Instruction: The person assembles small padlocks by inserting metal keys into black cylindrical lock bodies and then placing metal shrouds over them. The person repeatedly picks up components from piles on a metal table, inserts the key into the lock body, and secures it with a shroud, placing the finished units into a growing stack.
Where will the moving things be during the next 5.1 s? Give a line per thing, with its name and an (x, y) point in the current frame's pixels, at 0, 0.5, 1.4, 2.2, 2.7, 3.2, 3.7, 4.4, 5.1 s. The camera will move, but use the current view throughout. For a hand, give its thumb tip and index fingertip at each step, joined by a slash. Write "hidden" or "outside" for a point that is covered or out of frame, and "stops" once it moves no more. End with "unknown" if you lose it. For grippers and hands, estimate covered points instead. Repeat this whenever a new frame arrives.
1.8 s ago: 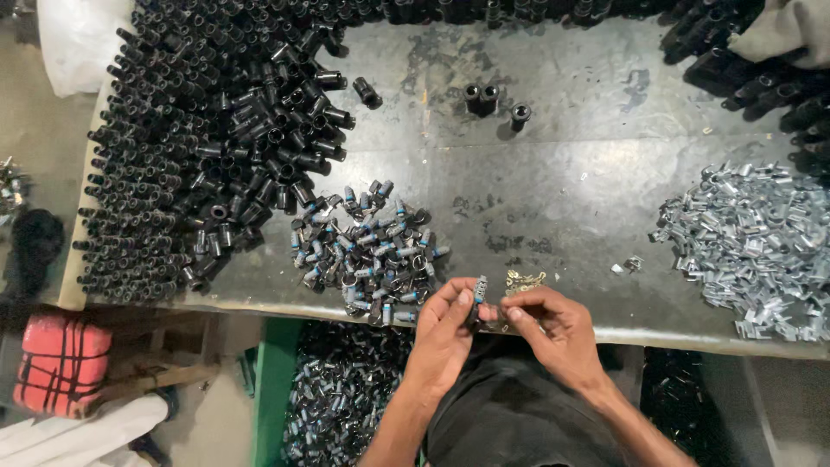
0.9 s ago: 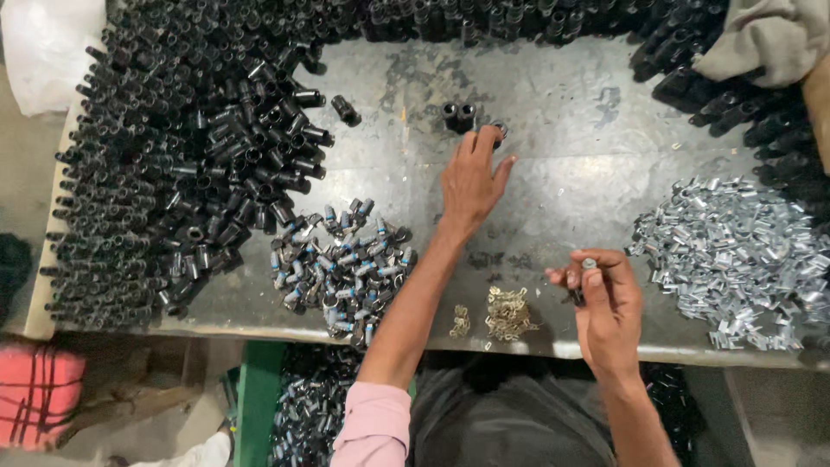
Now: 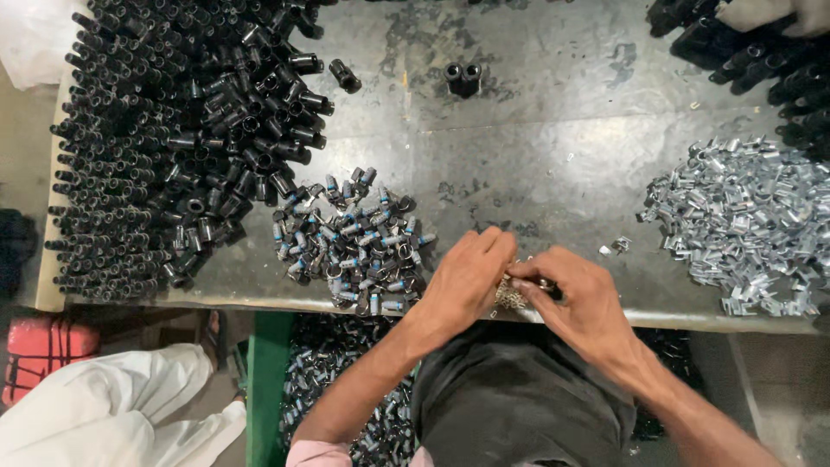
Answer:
black cylindrical lock body: (516, 275) (594, 319) hidden hidden hidden hidden hidden hidden hidden
black cylindrical lock body: (455, 77) (455, 77) (455, 77) (455, 77) (455, 77) (455, 77) (460, 138) (528, 264) (539, 316)
blue-grey lock core with key: hidden hidden (406, 214) (466, 277) (475, 282) (524, 262) (534, 235) hidden hidden
left hand: (506, 273)/(511, 261) (575, 357)/(570, 290) (408, 211)/(405, 201) (467, 283)/(473, 276) (468, 288)/(475, 282) (502, 244)/(505, 248) (475, 139)/(465, 111) (488, 260)/(495, 249) (498, 304)/(506, 289)
right hand: (524, 291)/(520, 272) (583, 329)/(578, 300) (488, 321)/(487, 298) (504, 291)/(497, 277) (493, 290)/(498, 281) (534, 258)/(523, 248) (539, 238)/(525, 221) (511, 272)/(525, 262) (523, 320)/(525, 308)

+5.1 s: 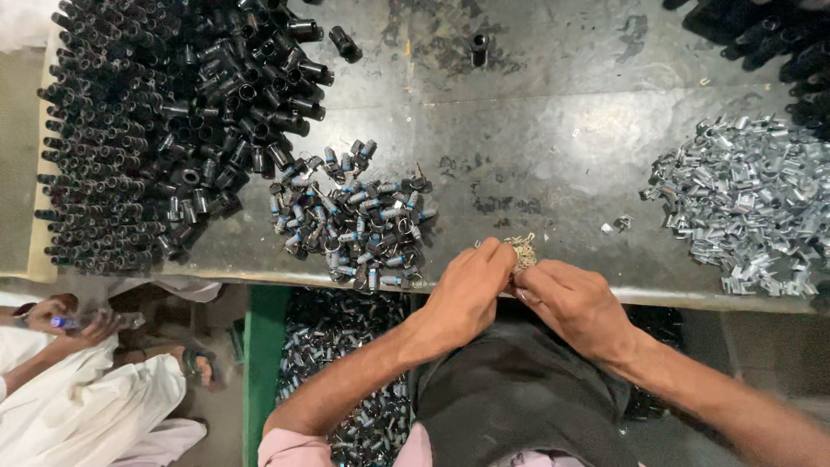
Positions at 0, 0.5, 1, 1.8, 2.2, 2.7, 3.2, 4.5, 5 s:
black cylindrical lock body: (541, 293) (547, 326) hidden hidden hidden hidden hidden hidden hidden
black cylindrical lock body: (480, 47) (480, 47) (480, 47) (480, 47) (480, 47) (494, 54) (543, 219) hidden hidden
blue-grey lock core with key: hidden (429, 217) (429, 221) (485, 260) (511, 243) (583, 217) hidden hidden hidden
left hand: (501, 282)/(509, 266) (510, 331)/(515, 281) (431, 223)/(425, 210) (477, 271)/(487, 263) (494, 262)/(502, 260) (508, 62)/(488, 33) (510, 220)/(530, 199) (307, 230)/(304, 216) (349, 231)/(342, 210)
right hand: (525, 298)/(527, 286) (572, 309)/(560, 303) (475, 286)/(488, 246) (502, 269)/(510, 262) (515, 257)/(514, 235) (582, 217)/(568, 208) (531, 236)/(534, 219) (684, 328)/(680, 302) (675, 263)/(682, 240)

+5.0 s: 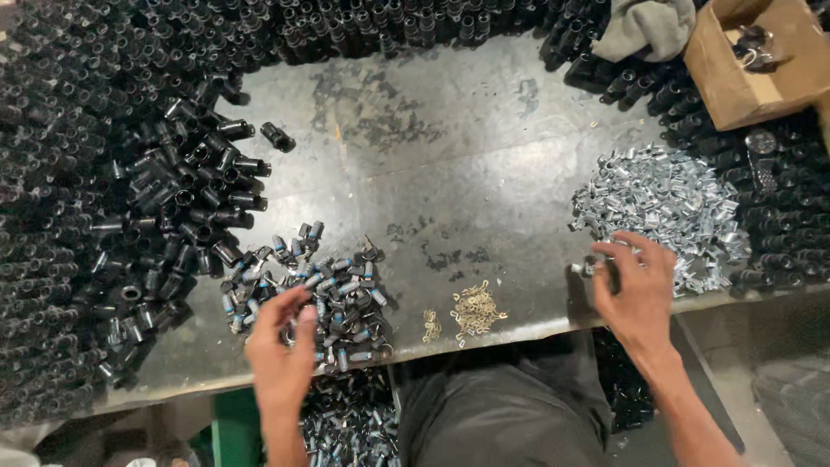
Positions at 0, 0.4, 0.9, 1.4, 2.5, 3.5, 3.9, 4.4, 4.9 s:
pile of silver metal shrouds: (659, 214) (687, 213) (681, 223) (610, 220) stops
loose pile of black lock bodies: (175, 201) (175, 201) (175, 201) (163, 205) (230, 201) (227, 180) (233, 183) (240, 191) (264, 207)
left hand: (310, 306)/(299, 288) (666, 161)/(677, 126) (647, 203)/(654, 191) (190, 150)/(150, 137) (164, 115)/(144, 123) (219, 69)/(186, 68) (248, 82)/(227, 76) (298, 86)/(282, 73) (148, 141)/(105, 129)
right hand: (602, 269)/(602, 249) (650, 244)/(726, 238) (657, 244)/(696, 227) (639, 251)/(641, 235) (653, 268)/(643, 253) (646, 258)/(638, 248) (643, 260)/(635, 248) (644, 259)/(637, 248) (644, 259)/(643, 248)

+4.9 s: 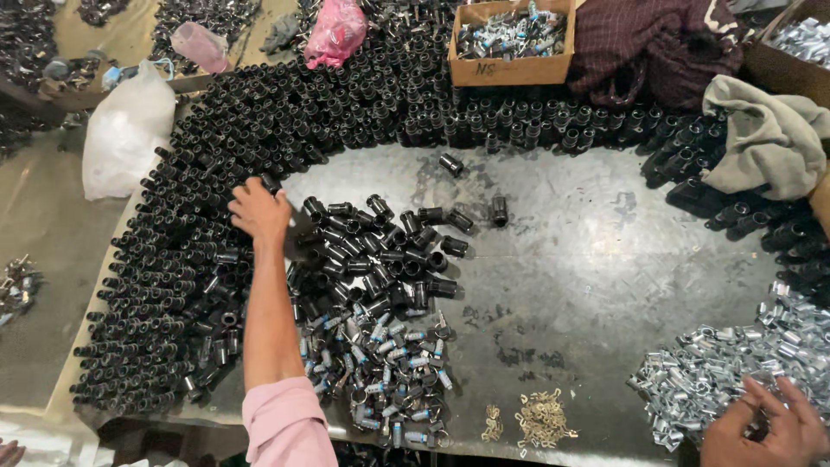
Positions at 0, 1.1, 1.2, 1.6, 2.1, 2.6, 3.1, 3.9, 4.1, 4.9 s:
loose pile of black lock bodies: (357, 259) (365, 243) (363, 246) (361, 251) (369, 239) (353, 249) (352, 246) (360, 240) (368, 238) (361, 236)
left hand: (284, 190)/(257, 177) (260, 210)/(237, 207) (264, 224)/(238, 225) (276, 236)/(246, 237) (276, 232)/(253, 238) (230, 323)/(192, 333) (240, 322)/(198, 329) (287, 256)/(278, 247) (236, 270)/(209, 276) (259, 232)/(224, 239)
right hand: (751, 406)/(750, 394) (747, 408)/(738, 388) (746, 402)/(737, 385) (742, 402)/(733, 383) (737, 389)/(732, 379) (731, 382)/(727, 373) (723, 377)/(722, 368) (719, 372)/(725, 362) (718, 371)/(725, 360) (737, 409)/(728, 387)

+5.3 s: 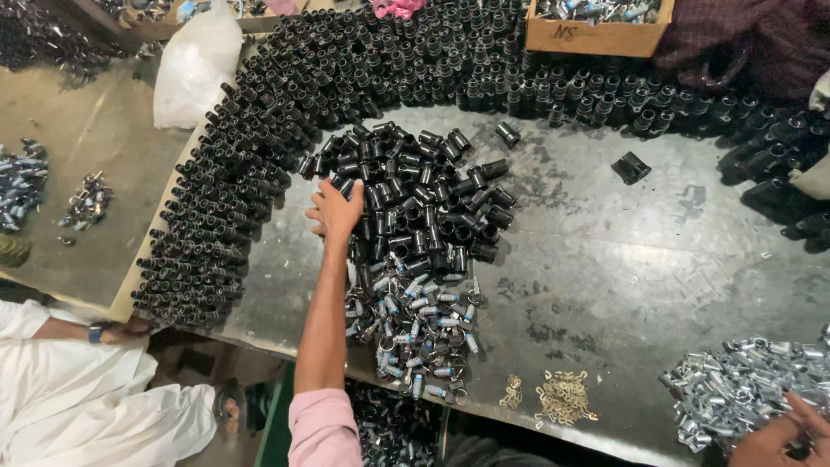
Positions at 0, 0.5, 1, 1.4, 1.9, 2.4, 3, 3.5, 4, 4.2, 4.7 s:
loose pile of black lock bodies: (412, 198) (413, 201) (407, 199) (412, 217) (433, 232) (437, 242) (441, 251) (453, 248) (459, 252) stops
left hand: (361, 185)/(326, 180) (350, 137)/(332, 134) (373, 136)/(354, 125) (410, 156)/(398, 140) (422, 119)/(413, 106) (464, 178)/(462, 177) (563, 223)/(580, 199) (585, 291)/(596, 276) (572, 353)/(600, 338) (561, 349)/(575, 320) (611, 448)/(621, 408)
right hand: (788, 427)/(781, 409) (697, 363)/(705, 348) (410, 154)/(417, 122) (430, 175)/(438, 148) (487, 153)/(497, 123) (477, 192)/(476, 182) (597, 237)/(589, 217) (713, 381)/(723, 370) (692, 419)/(698, 402) (687, 418)/(694, 403) (663, 447)/(656, 422)

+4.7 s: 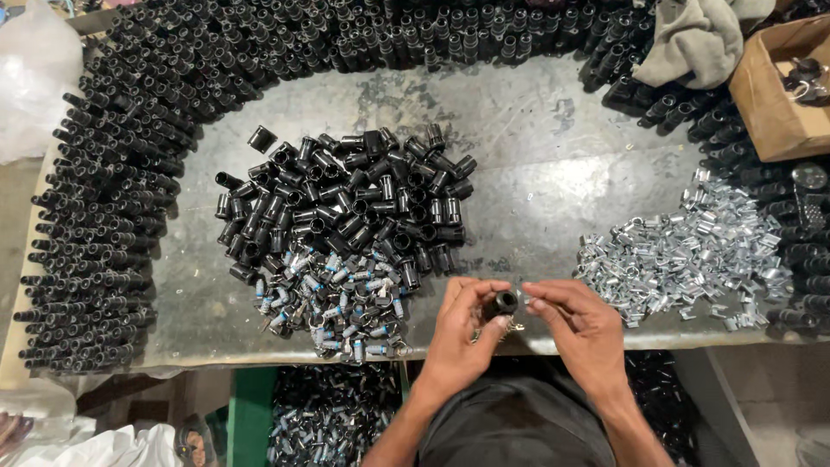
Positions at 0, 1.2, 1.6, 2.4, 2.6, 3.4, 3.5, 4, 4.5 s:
black cylindrical lock body: (503, 304) (497, 265) stops
black cylindrical lock body: hidden (440, 207) (482, 285) (467, 269) (480, 254) stops
black cylindrical lock body: hidden hidden (451, 253) hidden hidden (490, 309) (491, 302) (494, 294) (491, 309)
small silver metal shroud: hidden hidden hidden hidden hidden (563, 242) (560, 246) (528, 294) hidden
left hand: (500, 320)/(500, 286) (466, 246)/(468, 228) (487, 300)/(478, 275) (477, 281)/(467, 259) (480, 277)/(465, 246) (495, 322)/(498, 285) (495, 315)/(495, 282) (489, 307)/(493, 276) (484, 320)/(493, 286)
right hand: (539, 306)/(531, 290) (578, 235)/(586, 230) (511, 295)/(505, 284) (566, 281)/(581, 268) (571, 268)/(584, 254) (565, 251)/(563, 235) (560, 250)/(557, 236) (533, 299)/(527, 287) (504, 312)/(501, 294)

